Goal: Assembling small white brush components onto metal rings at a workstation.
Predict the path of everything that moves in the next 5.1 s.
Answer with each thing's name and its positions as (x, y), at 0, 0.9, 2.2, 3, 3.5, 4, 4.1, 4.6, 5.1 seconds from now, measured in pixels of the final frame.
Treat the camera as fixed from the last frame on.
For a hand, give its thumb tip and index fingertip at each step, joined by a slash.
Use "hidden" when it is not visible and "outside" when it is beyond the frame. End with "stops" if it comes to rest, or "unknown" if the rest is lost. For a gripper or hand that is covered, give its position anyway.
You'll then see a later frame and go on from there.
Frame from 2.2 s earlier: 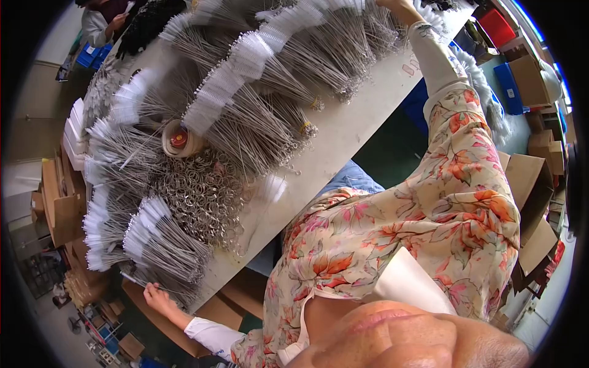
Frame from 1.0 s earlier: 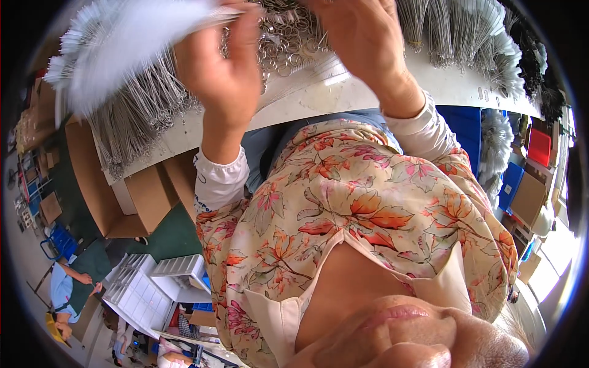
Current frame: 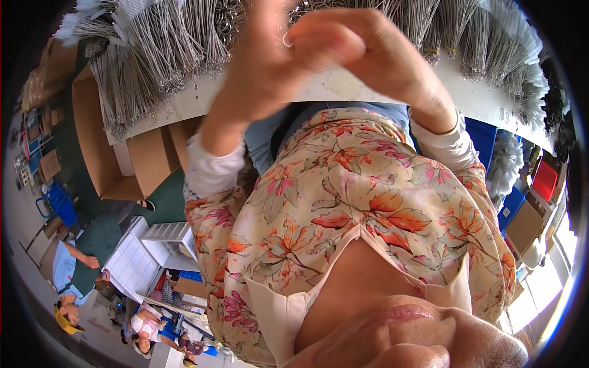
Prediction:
bunch of white wire brushes: hidden (412, 67) (397, 86) (297, 66) (293, 24) (289, 28) (291, 29) (304, 15) (324, 2)
metal split ring: hidden hidden (253, 80) (268, 64) (269, 36) (266, 25) (265, 21) (278, 2) outside
left hand: (458, 75)/outside (307, 59)/(305, 49) (257, 87)/(247, 89) (259, 66)/(267, 48) (262, 44)/(247, 12) (257, 25)/outside (256, 26)/outside (264, 10)/outside (268, 1)/outside
right hand: (306, 46)/(301, 46) (397, 67)/(393, 67) (333, 88)/(338, 84) (295, 73)/(296, 73) (293, 20)/(285, 32) (282, 29)/(277, 25) (285, 19)/(280, 19) (301, 9)/(298, 11) outside

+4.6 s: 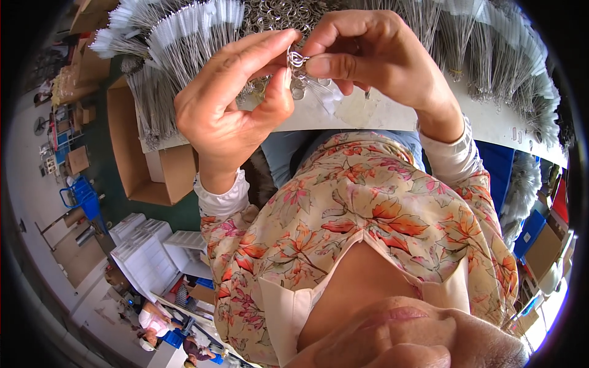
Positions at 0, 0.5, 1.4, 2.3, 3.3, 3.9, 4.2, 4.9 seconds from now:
bunch of white wire brushes: (311, 70) (327, 58) (317, 60) (330, 68) (356, 87) (364, 91) (360, 90) (349, 90)
metal split ring: (290, 61) (290, 42) (285, 40) (303, 48) (314, 42) (315, 41) (308, 45) (316, 66)
left hand: (281, 65)/(283, 32) (283, 57)/(284, 19) (278, 51)/(276, 16) (295, 59)/(297, 23) (302, 47)/(300, 17) (295, 46)/(300, 34) (294, 45)/(295, 37) (303, 64)/(304, 54)
right hand: (308, 66)/(308, 65) (314, 42)/(305, 51) (320, 56)/(310, 60) (331, 55)/(323, 59) (344, 66)/(337, 50) (339, 53)/(339, 47) (331, 65)/(339, 47) (332, 80)/(330, 59)

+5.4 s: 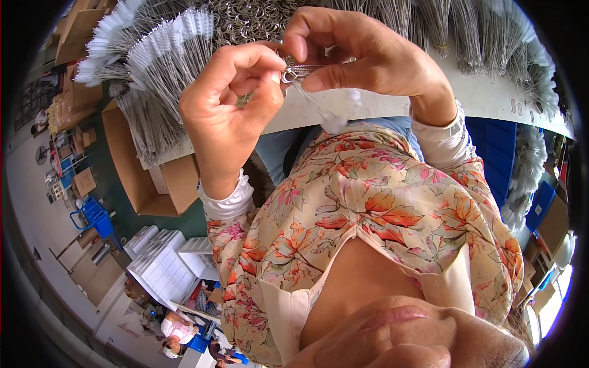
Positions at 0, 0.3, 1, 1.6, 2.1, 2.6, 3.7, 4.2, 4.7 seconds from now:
bunch of white wire brushes: (320, 85) (315, 76) (314, 79) (282, 82) (278, 94) (239, 86) (266, 190) hidden hidden
metal split ring: (286, 72) (273, 63) (274, 71) (260, 72) (234, 67) (212, 64) hidden hidden hidden
left hand: (273, 74)/(273, 62) (264, 67)/(261, 54) (265, 83)/(259, 78) (252, 70)/(254, 55) (225, 67)/(237, 59) (176, 69)/(202, 59) (277, 161)/(276, 158) (244, 184)/(244, 182) (121, 32)/(125, 29)
right hand: (308, 87)/(296, 62) (293, 80)/(288, 65) (295, 73)/(287, 63) (290, 77)/(283, 72) (269, 74)/(268, 74) (252, 68)/(245, 64) (321, 102)/(326, 104) (311, 116)/(314, 117) (340, 96)/(337, 95)

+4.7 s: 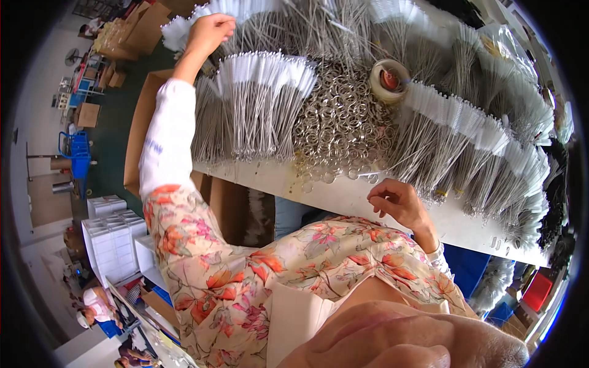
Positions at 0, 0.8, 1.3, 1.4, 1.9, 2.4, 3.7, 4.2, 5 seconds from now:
bunch of white wire brushes: hidden outside outside outside outside outside (325, 208) (314, 211) (313, 209)
left hand: (233, 22)/(236, 21) outside (311, 10)/(300, 17) (311, 8)/(300, 15) outside (226, 14)/(238, 8) (306, 162)/(325, 175) (294, 169)/(308, 180) (294, 166)/(310, 176)
right hand: (374, 201)/(371, 197) (419, 84)/(419, 86) (364, 36)/(364, 33) (365, 33)/(367, 32) (401, 28)/(407, 30) (397, 25)/(404, 26) (537, 100)/(549, 102) (541, 94)/(545, 95) (521, 63)/(523, 65)

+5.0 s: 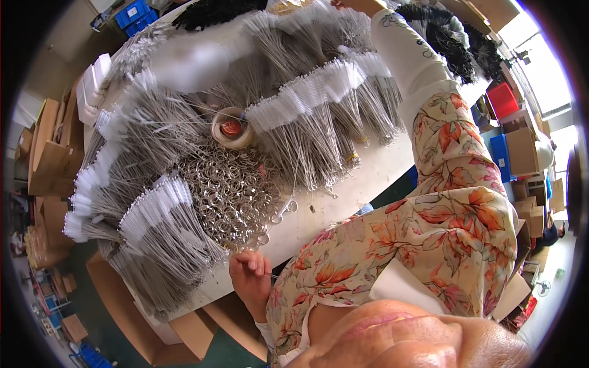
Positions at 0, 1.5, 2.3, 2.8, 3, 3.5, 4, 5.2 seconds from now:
bunch of white wire brushes: (272, 275) (275, 273) (193, 169) (350, 210) (358, 216) (376, 232) (366, 193) (301, 225)
metal split ring: hidden hidden hidden hidden hidden hidden (284, 205) (299, 243)
left hand: (231, 261)/(246, 257) (234, 259)/(249, 257) (272, 195)/(269, 178) (354, 202)/(356, 195) (348, 216)/(346, 203) (351, 245)/(343, 239) (279, 205)/(274, 201) (296, 248)/(289, 237)
right hand: outside outside (260, 149)/(248, 161) (351, 160)/(337, 169) (368, 175)/(367, 173) (348, 238)/(352, 243) (332, 212)/(330, 210) (310, 237)/(305, 238)

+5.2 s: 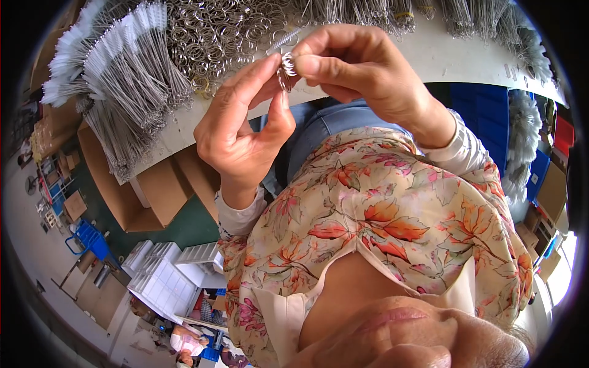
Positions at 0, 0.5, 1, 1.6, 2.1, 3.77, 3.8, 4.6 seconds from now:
bunch of white wire brushes: (304, 66) (303, 89) (354, 59) (357, 63) (357, 62) (377, 50) stops
metal split ring: (283, 78) (280, 78) (286, 86) (291, 91) (288, 94) hidden hidden hidden
single thin wire brush: hidden hidden hidden hidden (116, 160) (323, 79) stops
left hand: (278, 88)/(266, 59) (271, 85)/(270, 56) (259, 71)/(254, 50) (129, 113)/(124, 120) (115, 126)/(118, 128) (240, 66)/(235, 63) (234, 67)/(228, 65) (250, 60)/(245, 57)
right hand: (303, 65)/(296, 70) (299, 81)/(299, 94) (294, 67)/(289, 63) (311, 90)/(299, 85) (307, 92)/(296, 87) outside outside unknown

